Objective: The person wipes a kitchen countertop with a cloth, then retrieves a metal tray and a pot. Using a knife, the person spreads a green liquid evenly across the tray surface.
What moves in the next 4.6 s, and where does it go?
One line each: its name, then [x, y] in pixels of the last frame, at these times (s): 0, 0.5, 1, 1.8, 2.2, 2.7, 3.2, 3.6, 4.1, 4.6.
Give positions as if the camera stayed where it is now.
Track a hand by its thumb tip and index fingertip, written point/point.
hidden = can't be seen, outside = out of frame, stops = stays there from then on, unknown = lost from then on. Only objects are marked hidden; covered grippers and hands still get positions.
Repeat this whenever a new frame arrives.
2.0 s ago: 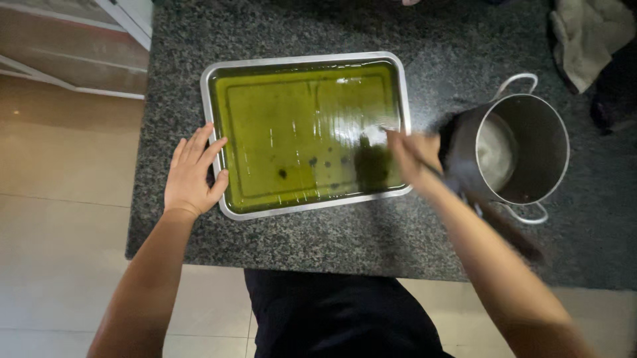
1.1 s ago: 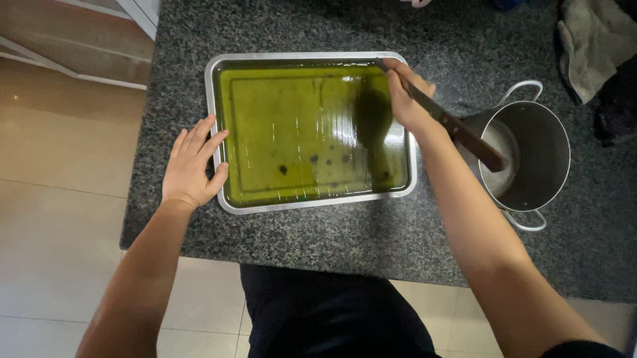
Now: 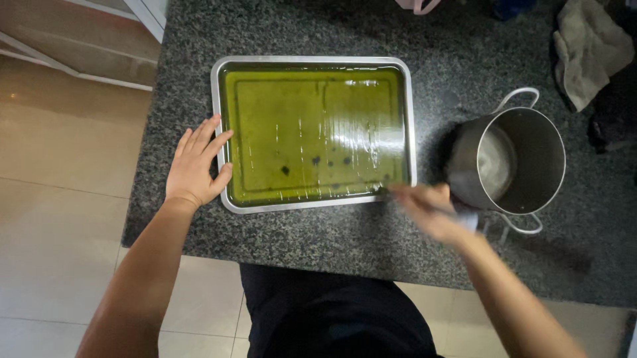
metal tray of green jelly: [314, 133] [314, 133] [316, 126] [295, 108] stops
long knife with wooden handle: [478, 225] [467, 178] [488, 266] [418, 148] [435, 240] [435, 139] [437, 137] [440, 254] [411, 240] [416, 249]
left hand: [228, 165]/[230, 132] [229, 164]/[230, 130] [227, 153]/[229, 117] [297, 183]/[297, 153] [296, 182]/[295, 152] [295, 183]/[293, 153] [293, 188]/[290, 158] stops
right hand: [404, 200]/[395, 185] [403, 137]/[390, 128] [427, 195]/[422, 179] [390, 95]/[389, 82] [373, 181]/[367, 180] [393, 95]/[389, 89] [400, 92]/[396, 86] [382, 204]/[376, 193] [372, 180]/[364, 171] [374, 188]/[363, 181]

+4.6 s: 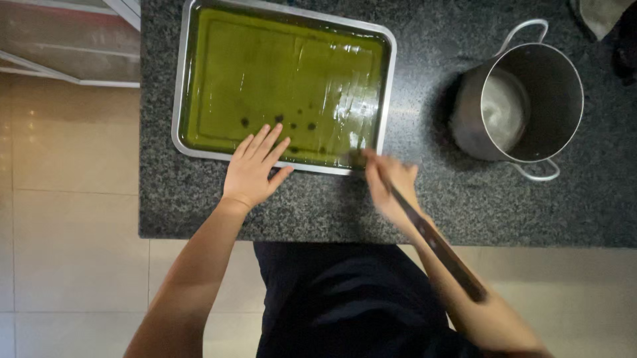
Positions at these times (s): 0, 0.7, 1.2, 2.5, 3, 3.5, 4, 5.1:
metal tray of green jelly: [284, 85] [284, 85] [284, 85] [283, 88] [299, 89] [331, 82] [325, 88] [339, 83]
long knife with wooden handle: [418, 222] [440, 191] [445, 206] [457, 230] [447, 262] [435, 245] [429, 238] [327, 39]
left hand: [291, 166]/[286, 136] [291, 166]/[286, 138] [291, 168]/[288, 138] [287, 165]/[286, 136] [338, 152]/[305, 123] [258, 34]/[245, 21] [246, 95]/[245, 96] [261, 133]/[260, 81]
right hand: [374, 162]/[363, 156] [386, 123]/[379, 127] [385, 140]/[376, 136] [400, 158]/[398, 139] [414, 171]/[416, 153] [405, 167]/[406, 153] [394, 156]/[396, 141] [272, 0]/outside

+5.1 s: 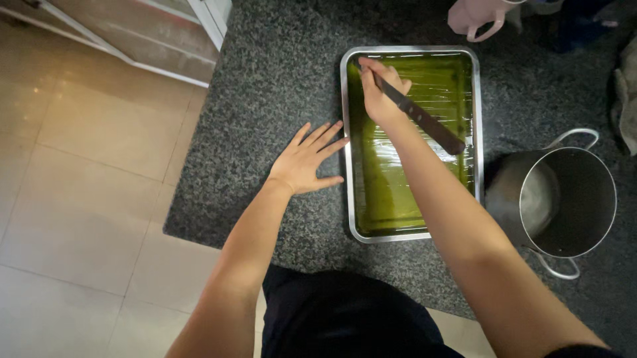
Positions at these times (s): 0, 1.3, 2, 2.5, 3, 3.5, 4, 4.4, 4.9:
long knife with wooden handle: [408, 105] [450, 225] [451, 213] [463, 321] [496, 246] [441, 119] [456, 208] [468, 288] [467, 313]
left hand: [341, 182]/[347, 136] [343, 180]/[351, 143] [346, 182]/[356, 146] [351, 181]/[360, 146] [351, 179]/[360, 145] [349, 181]/[360, 147] [353, 181]/[362, 147] stops
right hand: [365, 70]/[359, 63] [397, 154]/[398, 143] [385, 161]/[382, 153] [400, 261]/[393, 245] [412, 193]/[397, 183] [393, 81]/[387, 73] [401, 161]/[393, 149] [409, 230]/[402, 216] [412, 261]/[404, 248]

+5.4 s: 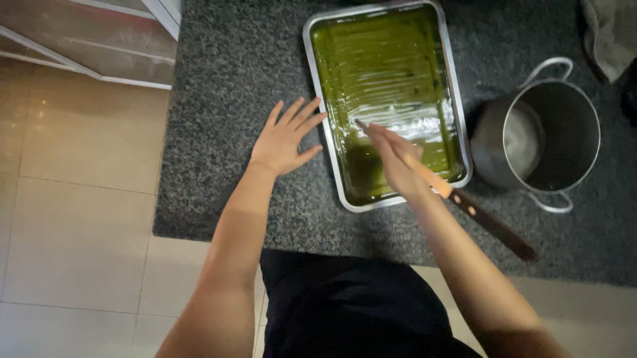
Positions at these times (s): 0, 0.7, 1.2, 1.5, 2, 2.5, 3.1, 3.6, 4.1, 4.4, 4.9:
long knife with wooden handle: [448, 192] [400, 86] [431, 210] [443, 262] [465, 235] [410, 94] [441, 193] [465, 263] [479, 182] [416, 77] [440, 176]
right hand: [378, 136]/[373, 128] [353, 47]/[347, 38] [378, 164]/[371, 149] [389, 213]/[382, 197] [391, 177]/[382, 166] [368, 51]/[363, 39] [385, 151]/[377, 141] [403, 222]/[394, 210] [399, 131]/[389, 127] [373, 41]/[365, 35] [383, 136]/[374, 130]

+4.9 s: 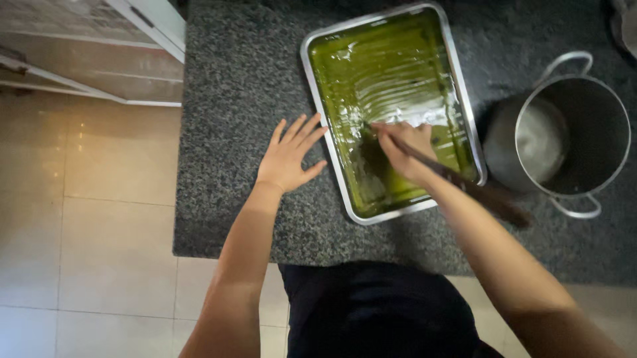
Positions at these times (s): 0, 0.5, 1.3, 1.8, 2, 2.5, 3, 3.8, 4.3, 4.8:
long knife with wooden handle: [445, 173] [474, 269] [418, 77] [443, 187] [462, 250] [481, 226] [438, 83] [466, 241] [487, 197] [433, 65]
right hand: [382, 138]/[374, 131] [410, 223]/[400, 209] [365, 43]/[360, 35] [385, 148]/[376, 137] [404, 204]/[395, 187] [412, 201]/[403, 188] [377, 46]/[373, 38] [405, 199]/[394, 183] [406, 163]/[394, 152] [375, 37]/[370, 31]

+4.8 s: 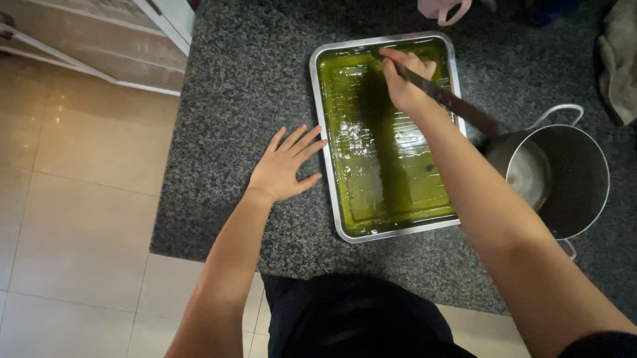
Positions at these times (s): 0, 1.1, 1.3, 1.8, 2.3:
metal tray of green jelly: [392, 136] [392, 136] [394, 150] [357, 145] [352, 133]
long knife with wooden handle: [438, 93] [516, 314] [504, 315] [453, 229] [388, 110]
left hand: [320, 176]/[326, 140] [321, 169]/[321, 146] [333, 170]/[320, 149] [298, 158]/[296, 122] [306, 156]/[294, 117]
right hand: [384, 60]/[380, 53] [436, 234]/[429, 218] [433, 232]/[427, 216] [404, 155]/[403, 139] [357, 65]/[356, 52]

